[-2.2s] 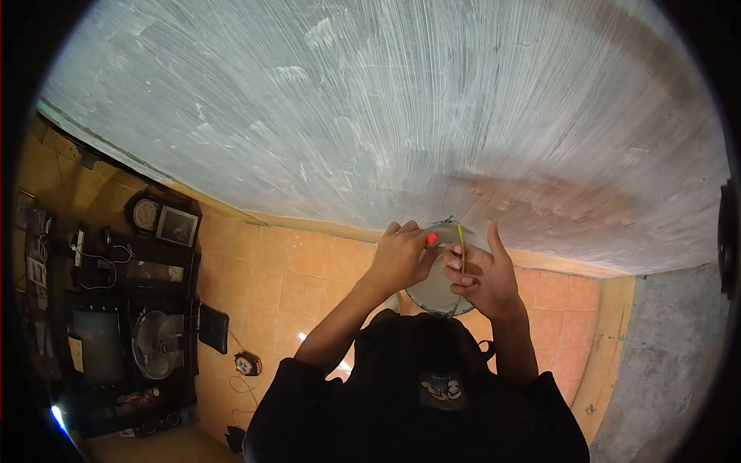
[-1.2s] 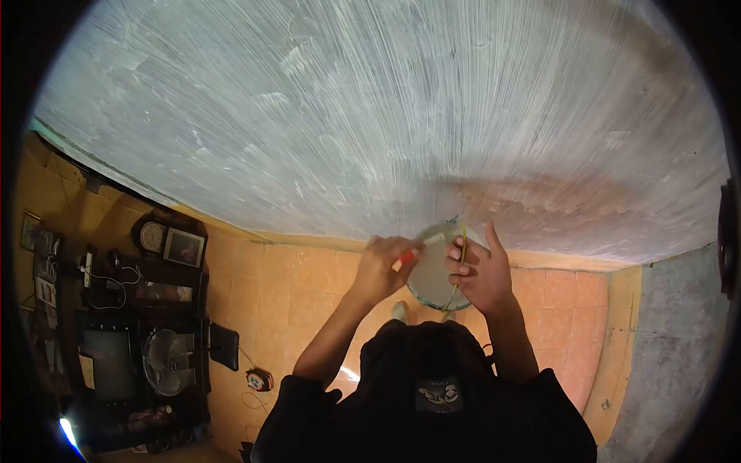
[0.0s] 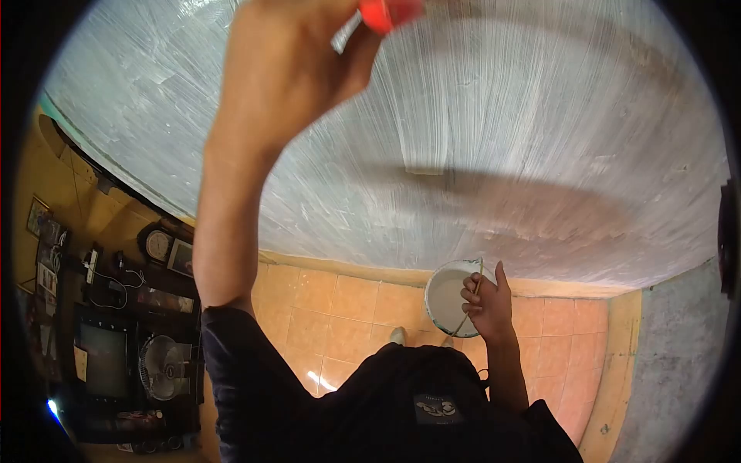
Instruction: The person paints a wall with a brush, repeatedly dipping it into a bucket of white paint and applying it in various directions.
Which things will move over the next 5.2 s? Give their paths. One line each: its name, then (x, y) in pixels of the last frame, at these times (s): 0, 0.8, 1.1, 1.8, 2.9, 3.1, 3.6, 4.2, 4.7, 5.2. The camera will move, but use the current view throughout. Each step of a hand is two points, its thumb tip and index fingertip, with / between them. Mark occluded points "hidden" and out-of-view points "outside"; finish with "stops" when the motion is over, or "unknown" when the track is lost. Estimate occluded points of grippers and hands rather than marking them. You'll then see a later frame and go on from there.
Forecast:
paintbrush with red-tipped handle: (394, 12) (432, 234) (429, 248) outside (444, 259) (450, 225) (396, 112) (421, 261) (407, 180) hidden
small paint bucket with wire handle: (456, 299) (469, 300) (468, 300) (464, 307) (513, 315) (507, 317) (496, 311) (497, 311) (483, 312) (479, 304)
left hand: (367, 26)/(399, 3) (430, 256)/(437, 251) (425, 271)/(433, 263) outside (442, 278)/(449, 266) (451, 246)/(456, 232) (401, 155)/(412, 135) (420, 282)/(425, 269) (397, 204)/(411, 190) unknown
right hand: (502, 262)/(479, 279) (511, 262)/(491, 280) (511, 265)/(491, 282) (508, 266)/(491, 284) (549, 279)/(538, 294) (542, 280)/(531, 296) (532, 278)/(521, 294) (530, 276)/(520, 294) (516, 273)/(506, 291) (515, 265)/(505, 282)

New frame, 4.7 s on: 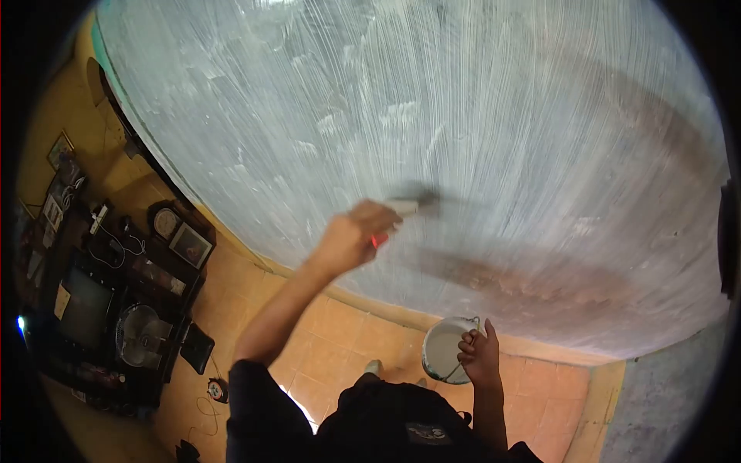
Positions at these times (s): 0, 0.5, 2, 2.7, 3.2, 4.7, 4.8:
paintbrush with red-tipped handle: (396, 214) outside (348, 145) (384, 226) (392, 292) (388, 300) (390, 300)
small paint bucket with wire handle: (449, 351) (448, 343) (417, 344) (419, 346) (419, 345) (404, 322) (403, 321)
left hand: (384, 234)/(398, 223) outside (332, 167)/(345, 149) (375, 255)/(388, 248) (387, 316)/(395, 303) (397, 306)/(392, 304) (397, 306)/(392, 304)
right hand: (488, 320)/(475, 335) (489, 313)/(476, 327) (456, 320)/(443, 334) (458, 321)/(445, 336) (455, 322)/(443, 336) (449, 289)/(422, 307) (449, 287)/(421, 305)

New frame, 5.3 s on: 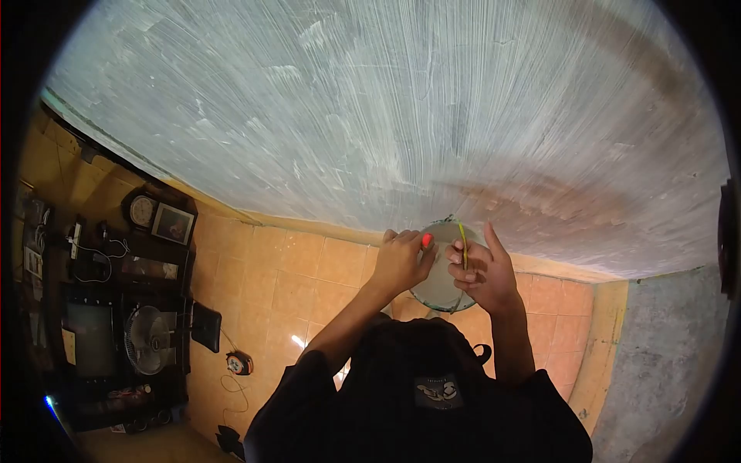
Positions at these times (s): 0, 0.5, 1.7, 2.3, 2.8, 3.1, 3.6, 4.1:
paintbrush with red-tipped handle: (427, 243) (432, 244) (431, 247) (363, 241) (323, 211) (261, 73) hidden (365, 147)
small paint bucket with wire handle: (443, 267) (445, 270) (448, 260) (380, 265) (357, 252) (370, 252) (394, 261) (415, 263)
left hand: (430, 250)/(427, 248) (432, 250)/(433, 243) (426, 265)/(434, 246) (356, 259)/(369, 245) (313, 231)/(322, 219) (243, 108)/(258, 80) unknown
right hand: (491, 221)/(462, 248) (489, 224)/(462, 248) (474, 228)/(474, 240) (412, 233)/(404, 244) (389, 225)/(380, 236) (399, 223)/(391, 235) (423, 230)/(416, 242) (444, 234)/(438, 246)

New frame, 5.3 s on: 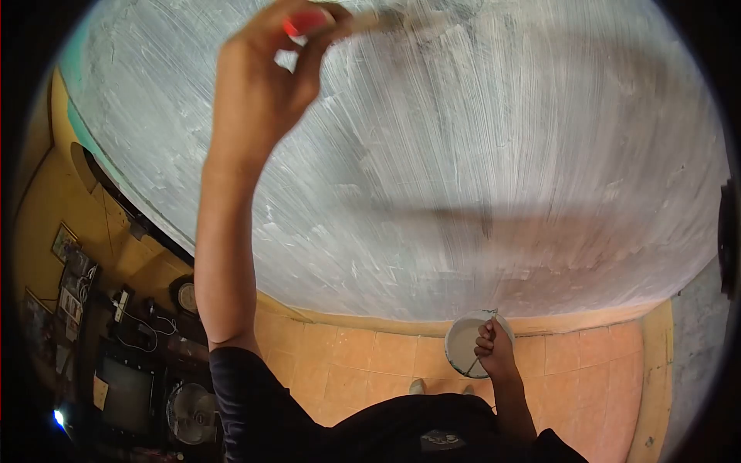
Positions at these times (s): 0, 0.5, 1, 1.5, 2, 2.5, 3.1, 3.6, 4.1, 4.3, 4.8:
paintbrush with red-tipped handle: (342, 23) (443, 235) (456, 307) (475, 251) (473, 134) (487, 300) (425, 270) (301, 55) (458, 182) (474, 238) outside
small paint bucket with wire handle: (474, 347) (488, 347) (506, 354) (510, 350) (513, 353) (531, 354) (514, 353) (476, 352) (481, 350) (496, 351) (507, 346)
left hand: (332, 38)/(337, 24) (441, 266)/(455, 254) (455, 330)/(462, 316) (463, 267)/(476, 254) (468, 170)/(492, 139) (485, 324)/(493, 311) (417, 285)/(428, 274) (295, 75)/(313, 47) (451, 217)/(470, 200) (462, 267)/(476, 252) outside
right hand: (493, 318)/(490, 328) (507, 322)/(504, 332) (522, 331)/(521, 340) (527, 328)/(525, 338) (528, 329)/(526, 339) (549, 332)/(547, 341) (534, 328)/(531, 337) (496, 327)/(492, 336) (503, 327)/(500, 336) (513, 327)/(510, 336) (527, 326)/(524, 334)

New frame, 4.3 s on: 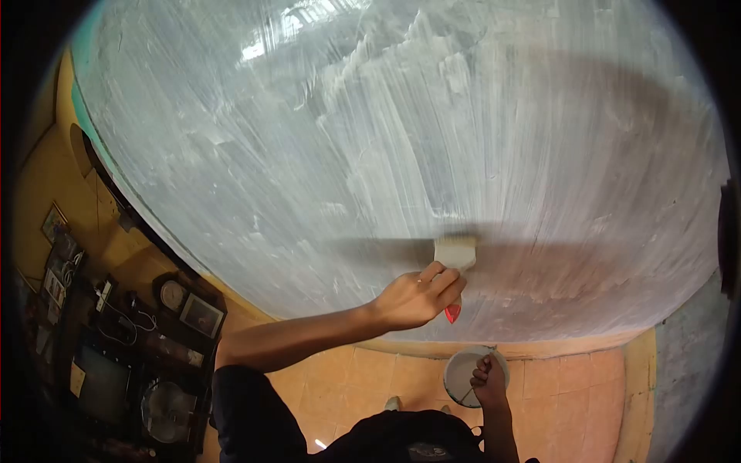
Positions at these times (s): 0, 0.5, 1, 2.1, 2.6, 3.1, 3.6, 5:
paintbrush with red-tipped handle: (455, 267) outside (409, 172) (364, 202) (305, 176) (362, 245) (400, 316) (390, 300)
small paint bucket with wire handle: (472, 376) (484, 372) (470, 379) (429, 376) (430, 380) (425, 380) (438, 381) (460, 380)
left hand: (441, 295)/(456, 281) outside (395, 213)/(420, 194) (356, 240)/(372, 222) (296, 187)/(301, 178) (356, 273)/(369, 262) (392, 330)/(400, 321) (387, 318)/(394, 310)
right hand: (491, 354)/(487, 362) (505, 353)/(501, 361) (489, 356)/(485, 364) (448, 355)/(443, 364) (447, 359)/(442, 368) (444, 362)/(439, 371) (455, 362)/(450, 371) (474, 360)/(471, 369)

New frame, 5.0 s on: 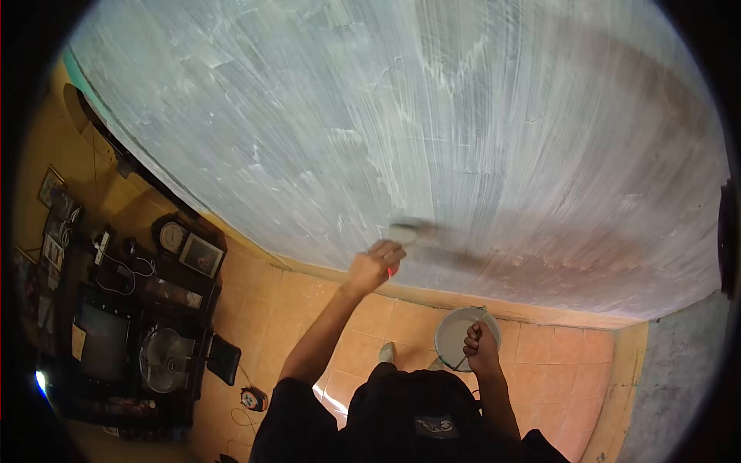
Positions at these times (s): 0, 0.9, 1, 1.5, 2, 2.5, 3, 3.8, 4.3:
paintbrush with red-tipped handle: (399, 243) (400, 275) (401, 278) (354, 233) (378, 301) (399, 295) (407, 296) (413, 297) (404, 291)
small paint bucket with wire handle: (464, 339) (451, 342) (450, 342) (432, 331) (413, 319) (410, 313) (411, 314) (419, 315) (415, 307)
left hand: (394, 263)/(403, 255) (398, 296)/(403, 283) (398, 297)/(404, 285) (354, 255)/(353, 247) (376, 294)/(377, 294) (404, 294)/(402, 290) (413, 300)/(408, 299) (413, 303)/(415, 295) (402, 302)/(405, 292)
right hand: (480, 319)/(476, 328) (469, 327)/(468, 336) (467, 327)/(466, 335) (452, 316)/(448, 323) (436, 299)/(425, 303) (455, 286)/(424, 296) (461, 285)/(426, 296) (460, 286)/(432, 296) (446, 291)/(432, 295)

